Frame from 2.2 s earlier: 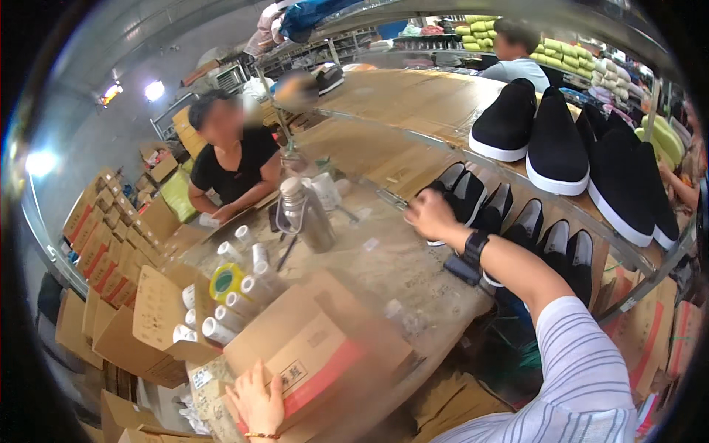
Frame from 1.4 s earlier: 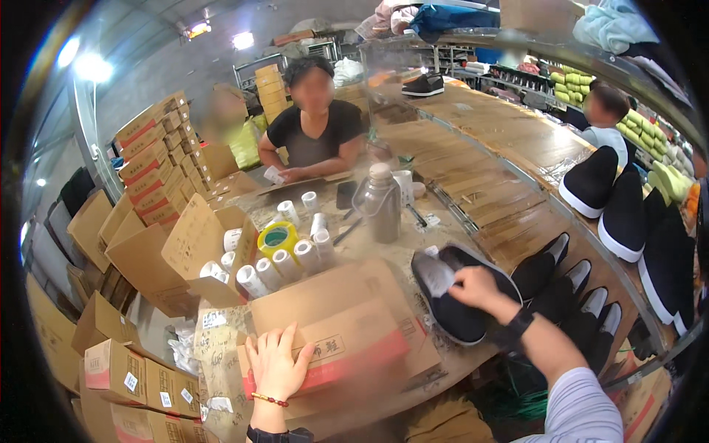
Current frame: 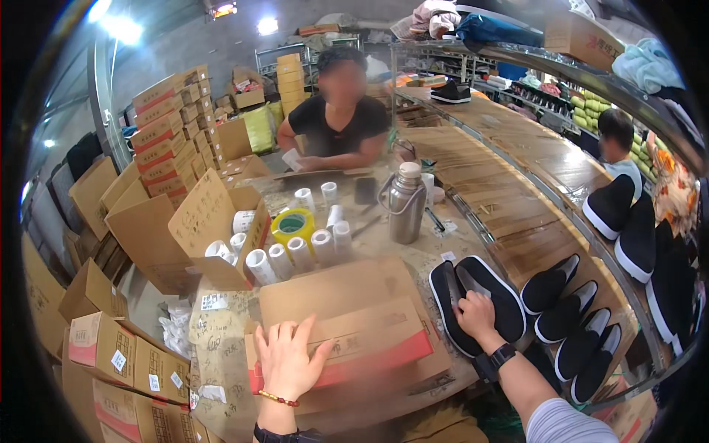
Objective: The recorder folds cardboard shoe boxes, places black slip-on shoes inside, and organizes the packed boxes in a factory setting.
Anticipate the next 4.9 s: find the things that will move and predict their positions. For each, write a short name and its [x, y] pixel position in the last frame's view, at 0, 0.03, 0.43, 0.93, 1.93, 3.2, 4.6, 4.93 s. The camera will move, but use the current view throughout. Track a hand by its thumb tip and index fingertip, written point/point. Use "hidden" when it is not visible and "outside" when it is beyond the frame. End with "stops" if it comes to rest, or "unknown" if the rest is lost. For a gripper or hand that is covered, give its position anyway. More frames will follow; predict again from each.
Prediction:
black slip-on shoe: hidden hidden [454, 310] [454, 311] [458, 309] [395, 286] hidden hidden
black slip-on shoe: hidden hidden [494, 297] [495, 297] [494, 288] [479, 314] hidden hidden
cardboard shoe box with red stripe: [341, 341] [341, 341] [341, 341] [341, 341] [341, 341] [341, 341] [351, 324] [350, 334]
left hand: [328, 344]/[311, 318] [329, 344]/[311, 318] [327, 344]/[310, 318] [327, 344]/[310, 319] [326, 342]/[309, 317] [340, 341]/[328, 310] [324, 365]/[320, 304] [347, 380]/[341, 326]

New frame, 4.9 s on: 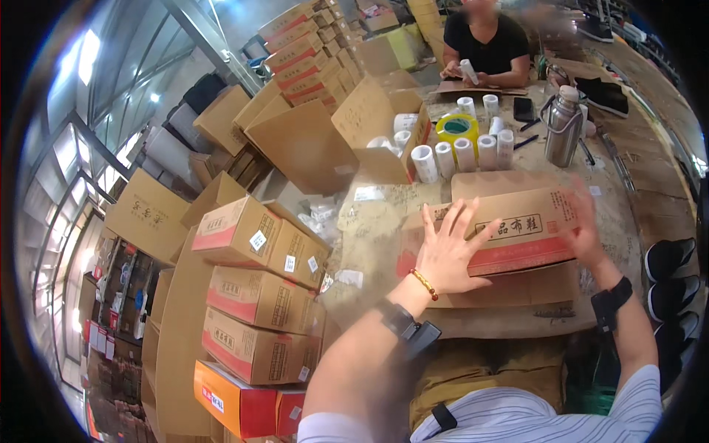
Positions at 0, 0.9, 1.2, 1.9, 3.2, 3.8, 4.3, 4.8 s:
cardboard shoe box with red stripe: [504, 234] [184, 194] [209, 212] stops
cardboard shoe box with red stripe: [510, 290] [481, 254] [478, 252] [479, 250] [500, 245] [472, 213] [472, 215] [493, 230]
left hand: [487, 282]/[499, 222] [192, 211]/[191, 205] [184, 218]/[186, 217] [395, 275]/[396, 272] [400, 292]/[373, 237] [401, 189]/[406, 184] [423, 222]/[398, 186] [447, 213]/[437, 188]
right hand: [553, 243]/[551, 204] [518, 237]/[523, 210] [510, 242]/[515, 216] [549, 240]/[549, 231] [581, 276]/[588, 251] [494, 210]/[500, 204] [525, 195]/[538, 154] [572, 216]/[577, 198]

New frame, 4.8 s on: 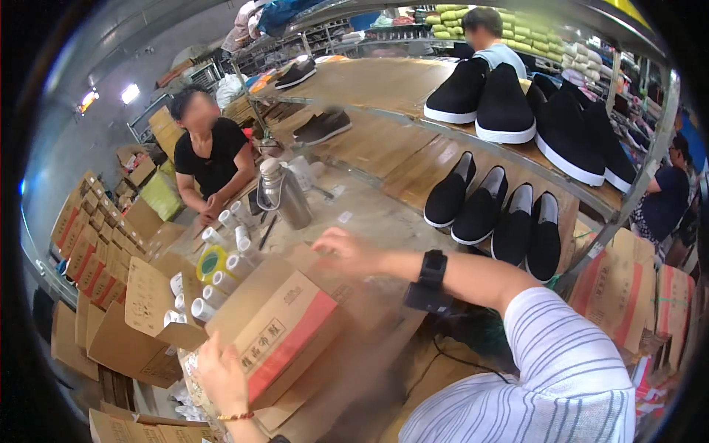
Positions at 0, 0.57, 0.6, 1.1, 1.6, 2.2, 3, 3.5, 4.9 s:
black slip-on shoe: [450, 192] [426, 202] [420, 202] [351, 284] [258, 277] [251, 333] hidden hidden hidden
black slip-on shoe: [480, 207] [458, 226] [453, 228] [415, 247] [358, 276] [276, 346] hidden hidden hidden
cardboard shoe box with red stripe: [275, 330] [282, 334] [283, 334] [271, 327] [259, 336] [259, 336] [274, 329] [278, 331] hidden
left hand: [233, 347]/[215, 334] [262, 349]/[240, 335] [262, 349]/[241, 335] [297, 358]/[289, 346] [263, 340]/[231, 319] [235, 368]/[232, 365] [265, 363]/[245, 338] [291, 359]/[254, 328] unknown
right hand: [324, 265]/[320, 247] [436, 194]/[440, 198] [434, 193]/[433, 198] [395, 284]/[377, 282] [353, 281]/[338, 277] [285, 296]/[282, 292] [325, 300]/[278, 277] [306, 287]/[286, 265] [319, 378]/[316, 390]

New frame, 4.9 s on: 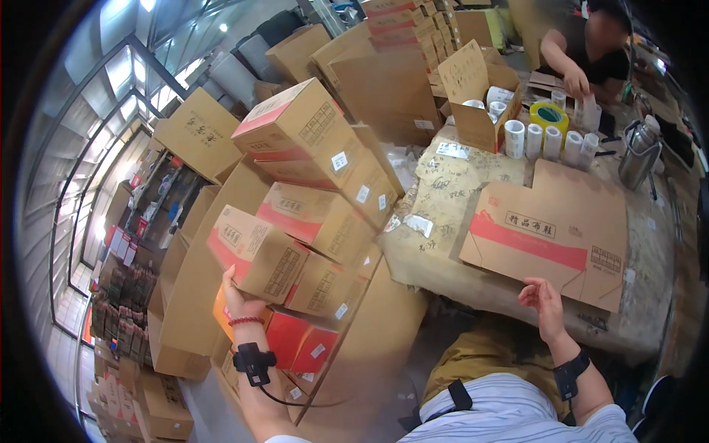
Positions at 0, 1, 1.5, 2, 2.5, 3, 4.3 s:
cardboard shoe box with red stripe: [257, 255] [287, 253] stops
cardboard shoe box with red stripe: [548, 236] [567, 238] [615, 248] [563, 198] [568, 207] [587, 224] [595, 212]
left hand: [229, 265]/[248, 255] [474, 255]/[452, 226] [535, 234]/[539, 193] [515, 166]/[504, 140] [523, 182]/[514, 143] [543, 202]/[542, 169] [586, 281]/[595, 260]
right hand: [545, 281]/[525, 282] [583, 311]/[613, 283] [643, 297]/[651, 276] [585, 198]/[586, 191] [614, 201]/[624, 171] [639, 247]/[647, 231] [650, 329]/[647, 308]

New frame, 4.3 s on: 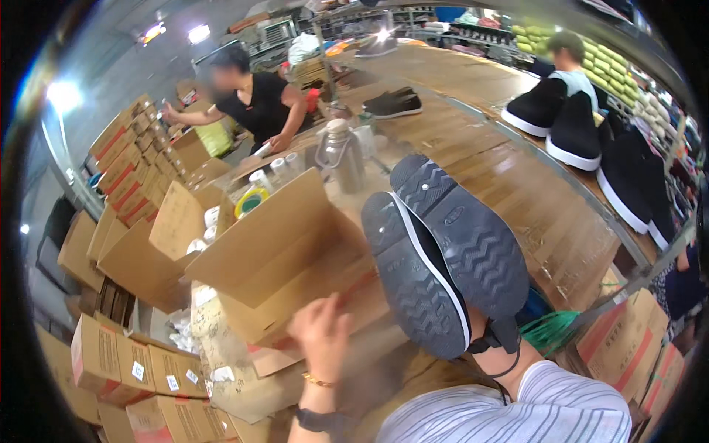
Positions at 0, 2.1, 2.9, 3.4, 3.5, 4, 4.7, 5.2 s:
cardboard shoe box with red stripe: [297, 271] [303, 277] [123, 307] [68, 332] [65, 329] [62, 336] [67, 330] [67, 330]
left hand: [347, 316]/[339, 297] [302, 322]/[280, 275] [193, 339]/[144, 355] unknown
right hand: [448, 280]/[426, 272] [336, 271]/[312, 240] [294, 299]/[276, 281] [337, 293]/[327, 274] [334, 295]/[324, 276] [332, 299]/[319, 279] [327, 284]/[323, 266] [358, 269]/[357, 266]

